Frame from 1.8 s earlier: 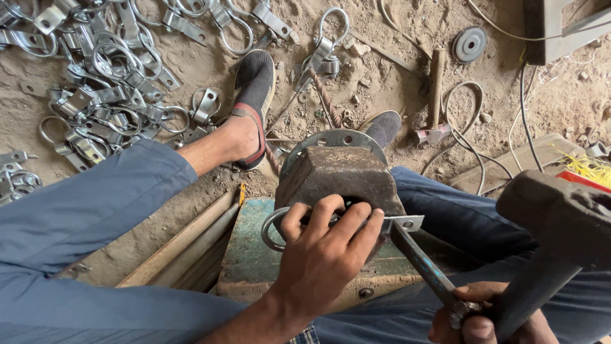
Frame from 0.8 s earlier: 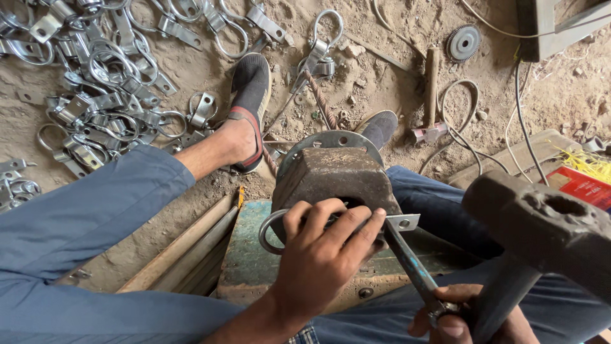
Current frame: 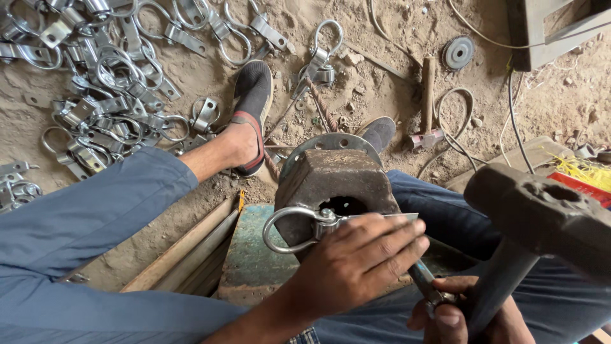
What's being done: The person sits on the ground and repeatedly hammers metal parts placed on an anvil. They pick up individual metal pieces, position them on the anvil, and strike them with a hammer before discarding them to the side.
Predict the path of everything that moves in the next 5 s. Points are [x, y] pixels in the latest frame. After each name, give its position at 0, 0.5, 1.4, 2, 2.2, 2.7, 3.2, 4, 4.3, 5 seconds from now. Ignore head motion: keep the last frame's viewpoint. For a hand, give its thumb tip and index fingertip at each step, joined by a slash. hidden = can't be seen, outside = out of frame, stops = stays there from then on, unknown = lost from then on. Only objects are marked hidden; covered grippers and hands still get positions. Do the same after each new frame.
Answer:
small sledge hammer with dark metal handle: [520, 244] [543, 281] outside outside outside outside [487, 300] [528, 311] [524, 306] [497, 333]
steel punch rod with blue paint: [425, 282] [419, 280] [380, 276] [404, 259] [396, 257] [395, 248] [389, 251] [371, 267] [375, 272] [394, 265]
shiny ring clamp with flat strap: [329, 225] [324, 230] [310, 250] [315, 237] [311, 236] [310, 229] [307, 233] [330, 248] stops
left hand: [403, 258]/[423, 238] [388, 253]/[412, 250] [376, 270]/[394, 251] [403, 267]/[411, 244] [398, 265]/[408, 242] [392, 253]/[396, 231] [387, 259]/[398, 233] [412, 276]/[407, 249] [416, 271]/[412, 248] [400, 265]/[412, 245]
right hand: [450, 297]/[447, 282] outside/[472, 319] outside outside outside outside outside/[470, 336] outside outside outside

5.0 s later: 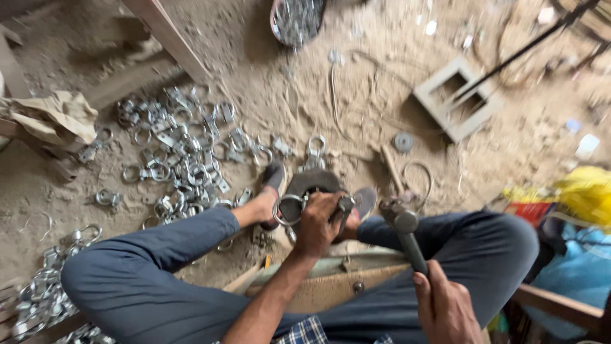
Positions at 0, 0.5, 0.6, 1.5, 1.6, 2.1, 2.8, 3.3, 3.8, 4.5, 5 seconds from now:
small sledge hammer with dark metal handle: [407, 234] [384, 245] [385, 257] [409, 222] [403, 218] [333, 200] [340, 202] [333, 198] [324, 175] [304, 185] [312, 186]
steel punch rod with blue paint: [342, 207] [346, 202] [343, 210] [323, 202] [313, 200] [300, 228] [280, 215] [295, 178] stops
left hand: [346, 209]/[345, 191] [348, 212]/[344, 194] [348, 212]/[344, 195] [342, 204]/[341, 196] [332, 205]/[333, 198] [305, 241]/[320, 225] [279, 217]/[265, 203] [293, 181]/[286, 168] [291, 181]/[288, 177] [292, 183]/[291, 176] [294, 178]/[291, 170]
right hand: [423, 270]/[428, 264] [396, 284]/[408, 267] [399, 300]/[409, 286] [422, 261]/[413, 281] [410, 260]/[405, 267] [344, 239]/[352, 222] [347, 239]/[355, 220] [347, 238]/[349, 206] [341, 221]/[334, 192] [321, 222]/[315, 192] [329, 220]/[324, 192]

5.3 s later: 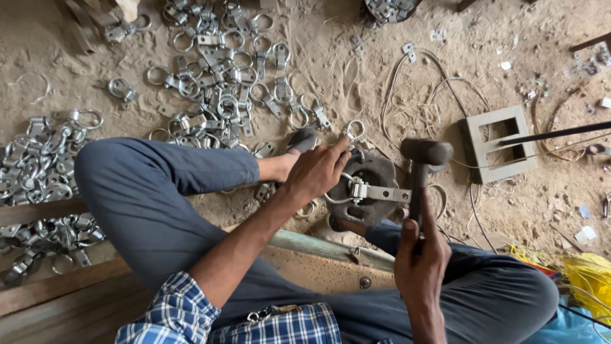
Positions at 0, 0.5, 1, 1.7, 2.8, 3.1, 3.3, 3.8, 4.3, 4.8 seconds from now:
small sledge hammer with dark metal handle: [421, 172] [387, 184] [389, 185] [375, 193] [378, 198] [408, 202] [455, 213] [477, 187] [460, 167] [457, 168]
steel punch rod with blue paint: [349, 150] [309, 150] [317, 173] [313, 175] [349, 205] [361, 196] [395, 233] [418, 222] [407, 207] [404, 207]
left hand: [348, 154]/[346, 144] [313, 152]/[312, 158] [335, 182]/[314, 162] [332, 187]/[309, 165] [361, 205]/[364, 206] [366, 212]/[368, 207] [393, 243]/[401, 226] [377, 224]/[382, 186] [368, 210]/[374, 174] [374, 182]/[371, 164]
right hand: [410, 221]/[425, 191] [384, 224]/[393, 195] [391, 222]/[400, 196] [378, 224]/[384, 192] [382, 240]/[389, 210] [403, 242]/[400, 221] [429, 253]/[424, 241] [438, 226]/[453, 211] [427, 205]/[438, 193] [426, 205]/[440, 191]

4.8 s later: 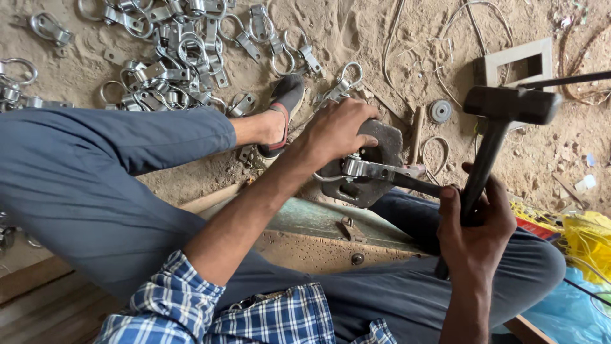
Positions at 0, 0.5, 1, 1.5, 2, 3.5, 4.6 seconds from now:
small sledge hammer with dark metal handle: [496, 136] [483, 127] [484, 128] [500, 140] [488, 121] outside [455, 265]
steel punch rod with blue paint: [416, 184] [415, 183] [416, 184] [419, 186] [419, 181] [410, 184] [409, 140]
shiny ring clamp with flat strap: [357, 168] [357, 168] [357, 168] [357, 168] [354, 156] [366, 154] [366, 154]
dark iron anvil block with hole: [365, 161] [363, 157] [364, 158] [369, 140] stops
left hand: [378, 144]/[375, 119] [363, 147]/[346, 119] [365, 144]/[346, 114] [399, 176]/[409, 143] [413, 189]/[425, 173] [410, 197]/[417, 174] [413, 154]/[411, 142]
right hand: [446, 185]/[466, 165] [441, 182]/[462, 160] [439, 181]/[462, 161] [444, 184]/[467, 170] [438, 180]/[465, 160] outside [426, 303]/[429, 291]

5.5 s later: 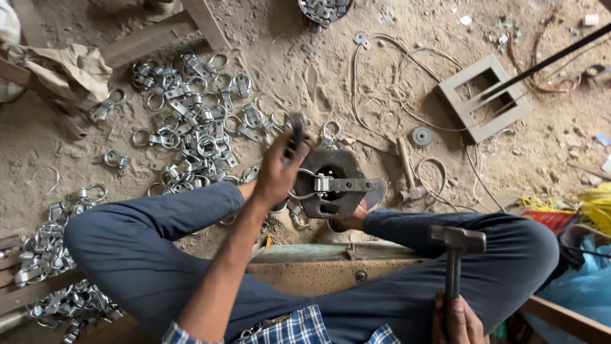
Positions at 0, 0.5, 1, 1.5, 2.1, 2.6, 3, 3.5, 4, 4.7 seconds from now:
small sledge hammer with dark metal handle: [454, 258] [456, 253] [453, 251] [411, 241] [405, 230] [401, 215] [470, 263] [463, 251] [433, 228] [421, 243]
steel punch rod with blue paint: [295, 137] [339, 181] [360, 186] [363, 191] [363, 196] [362, 191] [341, 177] [360, 181] [363, 200] [333, 183]
left hand: [307, 144]/[309, 142] [361, 184]/[361, 173] [366, 190]/[369, 174] [367, 195]/[369, 177] [364, 200]/[366, 181] [362, 199]/[367, 180] [362, 182]/[363, 172] [371, 184]/[372, 173] [361, 198]/[369, 180] [346, 191]/[344, 183]
right hand: [465, 304]/[447, 297] [462, 294]/[440, 290] [470, 295]/[443, 291] [423, 277]/[414, 281] [413, 269]/[409, 272] [418, 257]/[426, 251] [477, 296]/[446, 299] [473, 282]/[442, 291] [443, 261]/[447, 263] [429, 283]/[413, 288]

